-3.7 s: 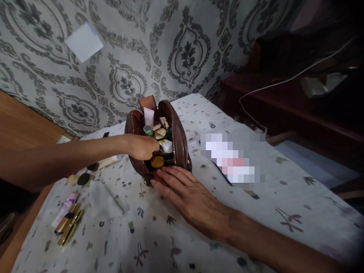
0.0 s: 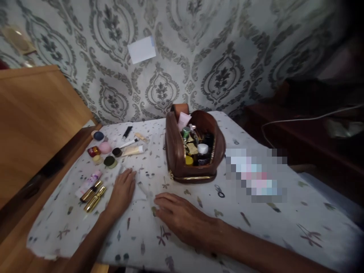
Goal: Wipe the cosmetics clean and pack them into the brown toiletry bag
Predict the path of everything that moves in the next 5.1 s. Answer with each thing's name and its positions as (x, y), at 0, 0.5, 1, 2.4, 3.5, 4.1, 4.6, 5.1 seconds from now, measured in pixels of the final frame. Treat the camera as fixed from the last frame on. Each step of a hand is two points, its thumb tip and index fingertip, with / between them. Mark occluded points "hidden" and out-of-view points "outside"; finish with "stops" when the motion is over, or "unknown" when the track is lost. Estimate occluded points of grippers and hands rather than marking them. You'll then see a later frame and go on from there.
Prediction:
white wipe: (138, 193) (138, 193) (138, 193) (132, 188) (138, 192) (138, 185) (138, 184) (136, 189)
small cream-capped bottle: (97, 159) (97, 159) (94, 158) (138, 186) (139, 183) (142, 182) (142, 179) (140, 182)
left hand: (134, 181)/(137, 173) (128, 181)/(133, 174) (94, 161)/(97, 154) (129, 180)/(130, 176) (137, 167)/(139, 169) (142, 171)/(141, 169) (134, 171)/(141, 170) (126, 170)/(138, 175)
right hand: (164, 216)/(160, 219) (138, 199)/(128, 197) (139, 199)/(130, 201) (132, 196)/(136, 183) (135, 193)/(137, 180) (138, 189)/(137, 177) (140, 187)/(143, 179) (136, 189)/(141, 182)

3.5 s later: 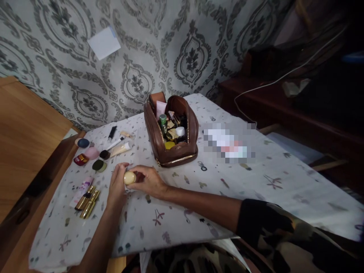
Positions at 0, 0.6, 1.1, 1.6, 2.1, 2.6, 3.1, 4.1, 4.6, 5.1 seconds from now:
white wipe: (127, 185) (127, 180) (127, 179) (126, 183) (128, 181) (130, 176) (125, 182) stops
small cream-capped bottle: (130, 177) (133, 177) (132, 174) (131, 176) (135, 167) (136, 169) (172, 127) hidden hidden hidden
left hand: (124, 163)/(128, 165) (129, 165)/(130, 164) (120, 167)/(129, 165) (112, 168)/(128, 170) (123, 171)/(125, 165) (138, 175)/(132, 157) (154, 165)/(152, 154) (156, 173)/(160, 169) stops
right hand: (127, 187)/(127, 175) (129, 183)/(126, 172) (131, 181)/(132, 172) (125, 183)/(131, 176) (129, 174)/(135, 166) (130, 175)/(133, 165) (172, 132)/(170, 125) (168, 134)/(161, 134) (168, 136)/(163, 135) (166, 129)/(164, 134)

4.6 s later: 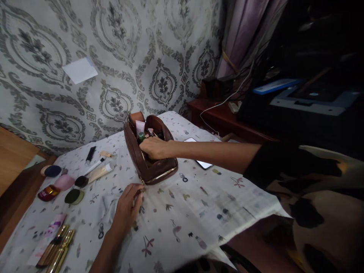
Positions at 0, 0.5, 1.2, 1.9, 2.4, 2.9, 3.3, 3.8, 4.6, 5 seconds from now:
white wipe: (108, 207) (108, 207) (108, 207) (108, 207) (108, 207) (114, 212) (134, 214) (111, 207) (116, 211) (114, 212)
small black-lidded jar: (81, 182) (81, 182) (76, 182) (81, 181) (115, 200) (129, 204) (128, 204) (126, 205) (125, 211) (128, 204)
left hand: (141, 193)/(145, 189) (141, 192)/(145, 190) (88, 185)/(90, 181) (83, 180)/(79, 178) (117, 201)/(115, 190) (106, 211)/(106, 208) (127, 206)/(128, 211) (123, 212)/(129, 205) (128, 223)/(127, 206) (124, 214)/(130, 206)
right hand: (150, 153)/(144, 152) (145, 148)/(144, 152) (125, 201)/(127, 206) (124, 213)/(130, 216) (128, 214)/(122, 190) (128, 216)/(124, 197) (129, 217)/(131, 209) (123, 220)/(125, 198) (127, 222)/(121, 204) (128, 216)/(127, 197)

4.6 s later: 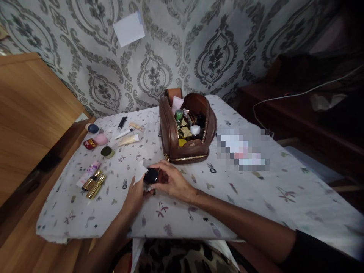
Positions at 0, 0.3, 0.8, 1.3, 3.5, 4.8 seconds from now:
white wipe: (140, 174) (141, 174) (145, 179) (149, 181) hidden (152, 162)
small black-lidded jar: (152, 176) (155, 171) (154, 172) (160, 172) hidden hidden
left hand: (147, 187)/(149, 174) (147, 179)/(153, 174) (157, 185)/(152, 168) (154, 181)/(152, 173) unknown
right hand: (150, 186)/(147, 170) (152, 181)/(153, 166) (151, 182)/(149, 166) (158, 174)/(157, 172) unknown

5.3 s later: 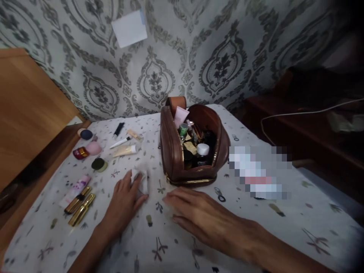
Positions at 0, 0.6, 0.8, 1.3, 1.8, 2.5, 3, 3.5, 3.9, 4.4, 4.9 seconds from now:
white wipe: (140, 182) (112, 182) (112, 182) (112, 182) (112, 182) (126, 180) (129, 184) (130, 183) (127, 185) (124, 185) (124, 185)
dark green jar: (99, 165) (99, 164) (99, 164) (101, 165) (134, 185) (144, 180) (141, 183) stops
left hand: (144, 193)/(143, 175) (102, 167)/(99, 159) (102, 166)/(100, 161) (103, 167)/(101, 162) (133, 194)/(133, 176) (125, 179)/(125, 171) (125, 179)/(123, 178) (127, 177)/(127, 175) (129, 189)/(133, 181) (92, 158)/(95, 155) (83, 139)/(81, 134)
right hand: (175, 216)/(168, 210) (141, 194)/(136, 189) (141, 195)/(137, 194) (141, 194)/(137, 193) (134, 201)/(132, 176) (136, 193)/(142, 178) (137, 195)/(141, 181) (135, 203)/(133, 182) (142, 192)/(136, 175) (139, 191)/(136, 174) (140, 188)/(138, 176)

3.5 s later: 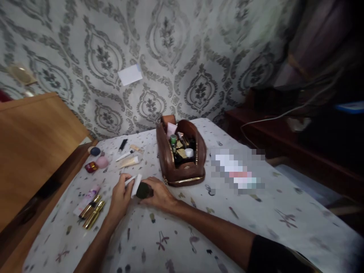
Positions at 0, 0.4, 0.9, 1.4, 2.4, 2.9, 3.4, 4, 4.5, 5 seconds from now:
white wipe: (135, 184) (132, 190) (129, 190) (129, 190) (129, 190) (129, 189) (129, 187) (139, 190) (130, 212) hidden
beige jar with blue lid: (94, 152) (94, 152) (94, 152) (94, 152) (92, 145) (148, 183) (152, 186) (148, 194) (141, 199) (143, 197)
left hand: (132, 180)/(132, 180) (134, 193)/(136, 187) (101, 170)/(103, 167) (92, 155)/(91, 151) (97, 144)/(92, 144) (146, 189)/(144, 182) (128, 188)/(133, 186) (144, 180)/(150, 179) (137, 182)/(140, 186) unknown
right hand: (139, 204)/(137, 186) (145, 195)/(139, 181) (142, 193)/(139, 179) (143, 190)/(141, 180) (144, 188)/(141, 180) (140, 197)/(144, 172) (143, 199)/(150, 177) (140, 209)/(143, 184) (134, 222)/(139, 184) (135, 218)/(139, 184)

